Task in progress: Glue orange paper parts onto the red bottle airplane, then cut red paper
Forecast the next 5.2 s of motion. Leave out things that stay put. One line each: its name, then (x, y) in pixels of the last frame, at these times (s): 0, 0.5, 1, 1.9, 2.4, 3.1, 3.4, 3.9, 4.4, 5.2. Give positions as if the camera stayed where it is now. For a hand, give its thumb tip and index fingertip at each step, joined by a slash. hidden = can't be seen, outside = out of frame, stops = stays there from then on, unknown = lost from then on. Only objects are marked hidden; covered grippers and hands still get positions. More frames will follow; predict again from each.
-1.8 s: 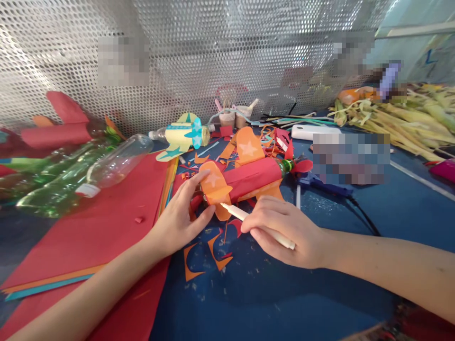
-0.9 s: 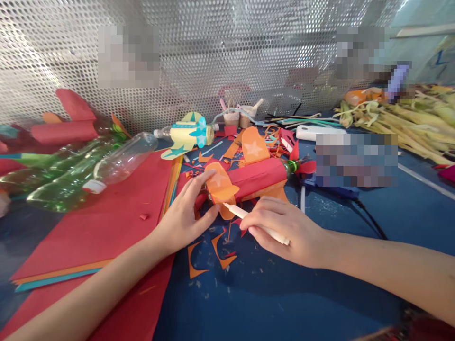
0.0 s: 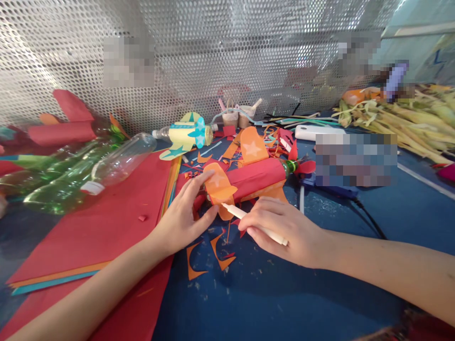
white marker pen: (255, 224) (256, 225) (257, 225) (259, 224) (267, 236) (271, 254) (272, 256) (266, 244) (260, 233) (255, 227)
left hand: (215, 206)/(214, 174) (215, 206)/(214, 174) (216, 205)/(215, 173) (214, 206)/(214, 173) (217, 212)/(213, 167) (216, 213)/(210, 168) (212, 199)/(202, 165) (216, 207)/(208, 168) stops
right hand: (250, 229)/(242, 233) (251, 230)/(243, 235) (250, 229)/(243, 234) (252, 227)/(245, 233) (258, 238)/(250, 245) (265, 255)/(259, 265) (267, 258)/(257, 266) (260, 244)/(252, 251) (253, 242)/(245, 242) (252, 234)/(241, 237)

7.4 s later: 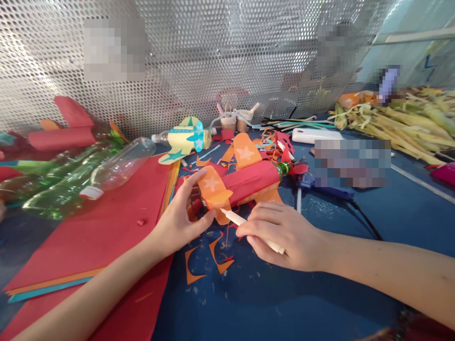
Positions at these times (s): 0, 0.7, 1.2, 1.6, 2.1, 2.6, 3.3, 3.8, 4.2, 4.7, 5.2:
white marker pen: (252, 230) (251, 230) (253, 230) (253, 230) (254, 229) (254, 230) (253, 231) (253, 232) (252, 232) (252, 232) (277, 199)
right hand: (250, 236)/(239, 238) (249, 236)/(239, 239) (250, 236)/(239, 240) (250, 236)/(239, 240) (250, 235)/(240, 239) (250, 235)/(240, 239) (249, 237)/(239, 240) (250, 237)/(239, 239) (250, 238)/(240, 241) (248, 237)/(240, 240) (266, 193)/(262, 196)

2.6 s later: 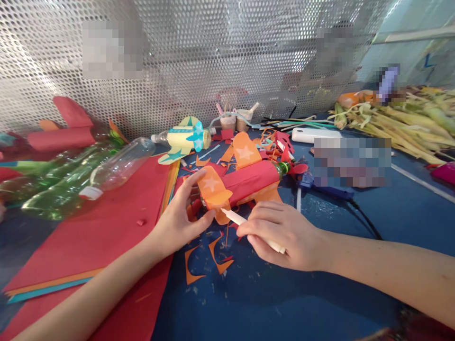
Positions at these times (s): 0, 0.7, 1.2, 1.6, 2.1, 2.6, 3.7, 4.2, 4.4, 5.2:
white marker pen: (254, 230) (252, 231) (252, 232) (252, 232) (252, 232) (277, 199) (256, 191) stops
right hand: (250, 235)/(240, 240) (249, 237)/(239, 240) (250, 237)/(239, 239) (250, 238)/(239, 241) (248, 238)/(239, 240) (266, 193)/(262, 196) (236, 192)/(251, 192) stops

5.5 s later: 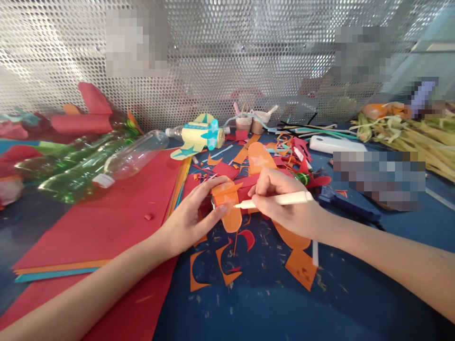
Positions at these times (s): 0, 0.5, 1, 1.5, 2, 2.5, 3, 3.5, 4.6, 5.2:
white marker pen: (273, 201) (274, 200) (275, 200) (273, 201) (275, 200) (288, 195) (275, 205) (276, 205) (274, 202) (270, 205)
right hand: (250, 200)/(268, 203) (251, 199)/(269, 201) (252, 199)/(270, 201) (250, 202)/(268, 203) (252, 200)/(270, 202) (267, 180)/(275, 195) (251, 204)/(269, 203) (253, 204)/(269, 203) (250, 200)/(267, 201) (245, 206)/(260, 205)

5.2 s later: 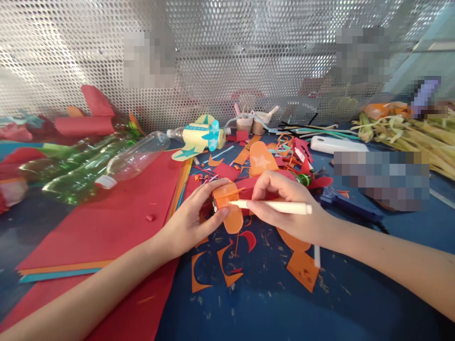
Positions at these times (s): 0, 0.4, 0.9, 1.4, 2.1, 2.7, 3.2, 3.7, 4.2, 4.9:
right hand: (246, 207)/(262, 206) (247, 207)/(261, 206) (248, 208)/(264, 208) (249, 214)/(262, 208) (246, 220)/(259, 212) (250, 209)/(267, 209) (249, 203)/(266, 205) (247, 205)/(262, 205) (245, 206)/(258, 206) (249, 209)/(266, 208)

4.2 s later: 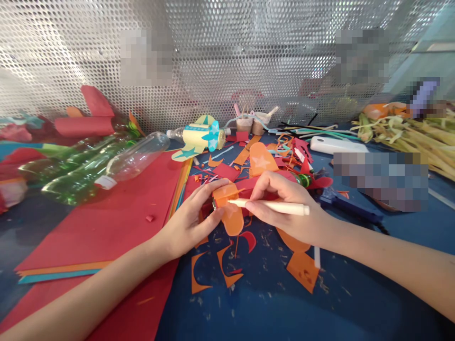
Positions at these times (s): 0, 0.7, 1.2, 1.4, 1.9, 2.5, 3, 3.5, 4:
white marker pen: (269, 206) (273, 210) (275, 208) (275, 208) (274, 205) (275, 206) (277, 204) (278, 203) (272, 209)
right hand: (245, 207)/(258, 206) (249, 209)/(266, 208) (250, 207)/(267, 207) (250, 207)/(268, 207) (250, 204)/(267, 206) (250, 205)/(267, 206) (252, 202)/(269, 205) (253, 201)/(270, 204) (249, 214)/(264, 209)

